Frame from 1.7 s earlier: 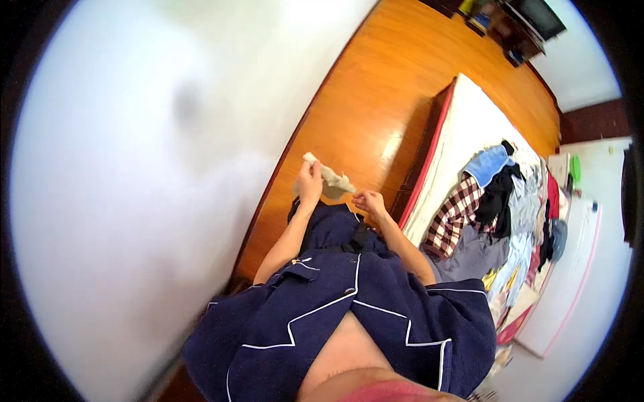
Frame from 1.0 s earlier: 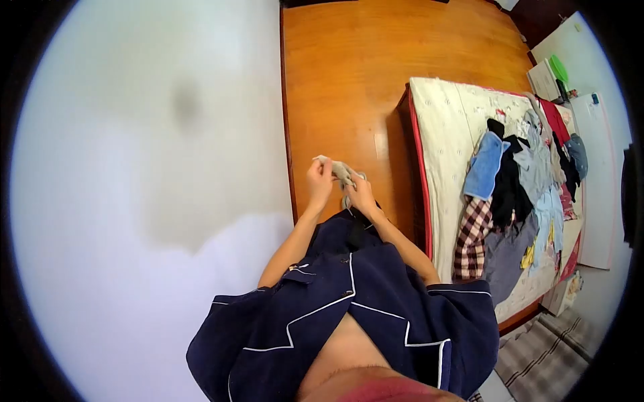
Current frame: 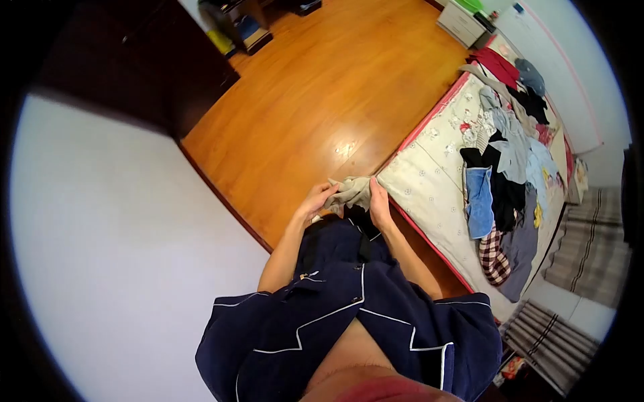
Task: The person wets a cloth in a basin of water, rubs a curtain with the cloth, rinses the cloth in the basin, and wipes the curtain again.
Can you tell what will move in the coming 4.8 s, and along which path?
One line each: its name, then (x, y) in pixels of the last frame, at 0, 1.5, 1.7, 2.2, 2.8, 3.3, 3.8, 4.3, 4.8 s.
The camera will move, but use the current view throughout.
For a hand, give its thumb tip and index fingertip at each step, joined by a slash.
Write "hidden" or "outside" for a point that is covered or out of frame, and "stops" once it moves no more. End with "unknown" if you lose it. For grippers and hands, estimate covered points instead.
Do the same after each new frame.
small grey cloth: (351, 192) (420, 23) (429, 14) outside outside outside (465, 3) (464, 8) outside
left hand: (337, 184)/(341, 192) (412, 6)/(411, 5) outside outside outside outside outside (458, 9)/(460, 6) outside
right hand: (373, 179)/(359, 181) (438, 35)/(433, 37) (445, 27)/(439, 27) (452, 7)/(450, 9) outside outside (469, 9)/(471, 10) (464, 10)/(467, 7) outside

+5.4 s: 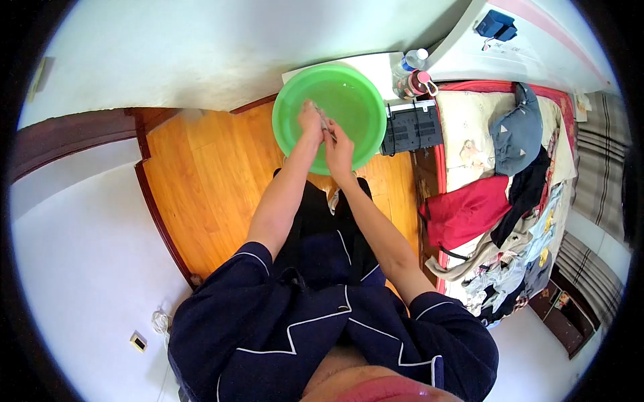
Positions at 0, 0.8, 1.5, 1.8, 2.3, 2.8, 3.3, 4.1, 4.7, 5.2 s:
small grey cloth: (325, 124) (323, 126) (333, 122) (333, 121) (321, 131) (319, 132) (319, 133) (327, 126) (324, 110) (324, 120)
left hand: (307, 100)/(315, 107) (309, 135)/(305, 129) (321, 143)/(322, 138) (320, 146)/(321, 143) (314, 137)/(314, 135) (310, 121)/(319, 125) (308, 114)/(313, 122) (312, 123)/(313, 120) (294, 116)/(294, 111) (289, 116)/(290, 111)
right hand: (326, 133)/(328, 123) (335, 131)/(329, 121) (332, 138)/(328, 129) (339, 128)/(333, 124) (333, 139)/(328, 127) (322, 136)/(320, 123) (321, 135)/(325, 134) (332, 137)/(335, 133) (352, 123)/(351, 120) (360, 119)/(359, 115)

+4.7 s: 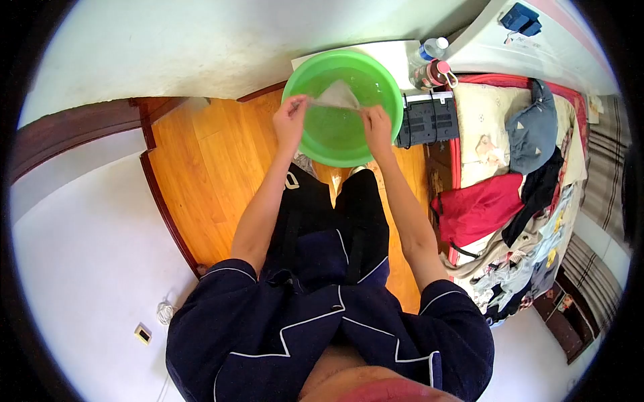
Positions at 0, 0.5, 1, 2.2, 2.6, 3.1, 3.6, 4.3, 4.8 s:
small grey cloth: (337, 98) (337, 109) (338, 119) (335, 121) (339, 113) (341, 105) (365, 194) (373, 339) (376, 382)
left hand: (305, 104)/(305, 98) (299, 104)/(300, 99) (308, 130)/(308, 122) (327, 107)/(340, 112) (329, 105)/(338, 110) (335, 92)/(336, 103) (353, 189)/(353, 178) (388, 345)/(389, 341) (386, 386)/(390, 382)
right hand: (367, 113)/(366, 109) (375, 109)/(375, 104) (372, 139)/(371, 134) (343, 117)/(337, 110) (338, 113)/(339, 116) (339, 105)/(341, 114) (373, 196)/(368, 198) (362, 337)/(358, 338) (373, 382)/(370, 379)

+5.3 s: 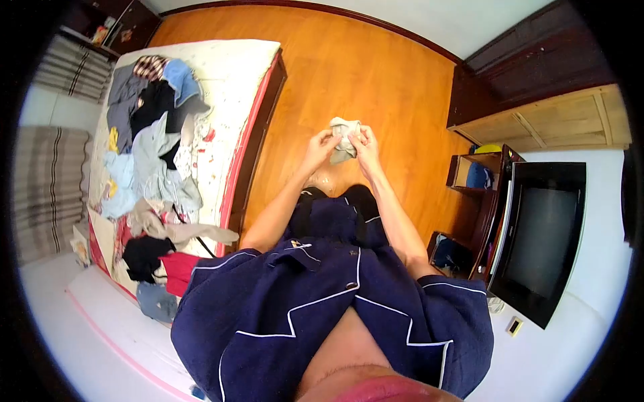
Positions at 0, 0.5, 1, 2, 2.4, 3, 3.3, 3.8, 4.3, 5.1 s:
small grey cloth: (344, 138) (342, 50) outside outside outside (148, 4) (132, 12) (111, 32) (95, 52) (85, 70)
left hand: (339, 138)/(338, 135) (334, 47)/(331, 49) (300, 2)/(301, 4) outside outside (135, 5)/(138, 5) (125, 21)/(128, 21) (110, 35)/(111, 38) (96, 53)/(98, 55) (83, 72)/(85, 71)
right hand: (350, 136)/(353, 131) (351, 49)/(354, 49) outside outside outside (157, 3)/(159, 3) (135, 6)/(137, 4) (106, 32)/(107, 31) (93, 50)/(93, 49) (84, 68)/(85, 71)

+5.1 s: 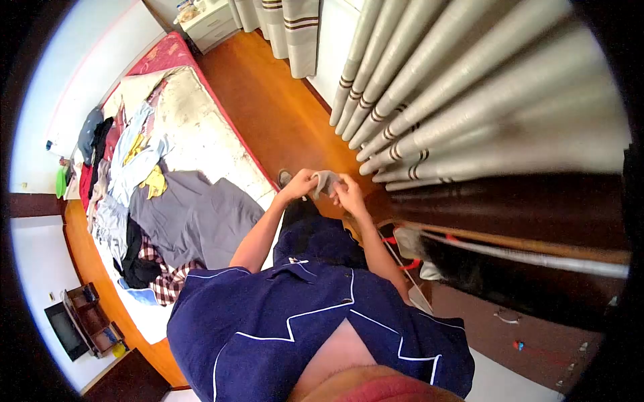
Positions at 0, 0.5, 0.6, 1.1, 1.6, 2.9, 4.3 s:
small grey cloth: (325, 183) (266, 113) (262, 103) (246, 57) (256, 32) (302, 29) outside
left hand: (320, 177)/(322, 183) (260, 117)/(266, 118) (253, 106)/(258, 105) (236, 67)/(238, 66) (254, 24)/(257, 36) (299, 27)/(300, 30) outside
right hand: (335, 183)/(336, 175) (274, 105)/(276, 107) (270, 95)/(271, 97) (251, 46)/(252, 47) (259, 31)/(261, 30) (306, 34)/(309, 35) outside

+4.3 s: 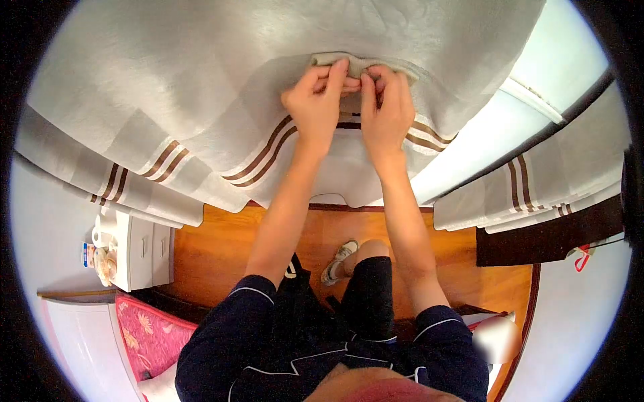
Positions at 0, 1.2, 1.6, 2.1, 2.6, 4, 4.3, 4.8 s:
small grey cloth: (358, 68) (445, 99) (389, 155) (324, 152) (302, 131) (294, 56) (377, 110) (364, 109)
left hand: (342, 64)/(346, 72) (437, 90)/(432, 96) (387, 156)/(380, 160) (315, 146)/(316, 155) (291, 131)/(295, 136) (275, 48)/(282, 69) (384, 107)/(375, 122) (356, 106)/(352, 114)
right hand: (368, 84)/(373, 79) (454, 107)/(456, 105) (386, 161)/(397, 160) (334, 153)/(342, 151) (309, 134)/(313, 135) (312, 63)/(316, 61) (399, 121)/(403, 119) (379, 115)/(381, 113)

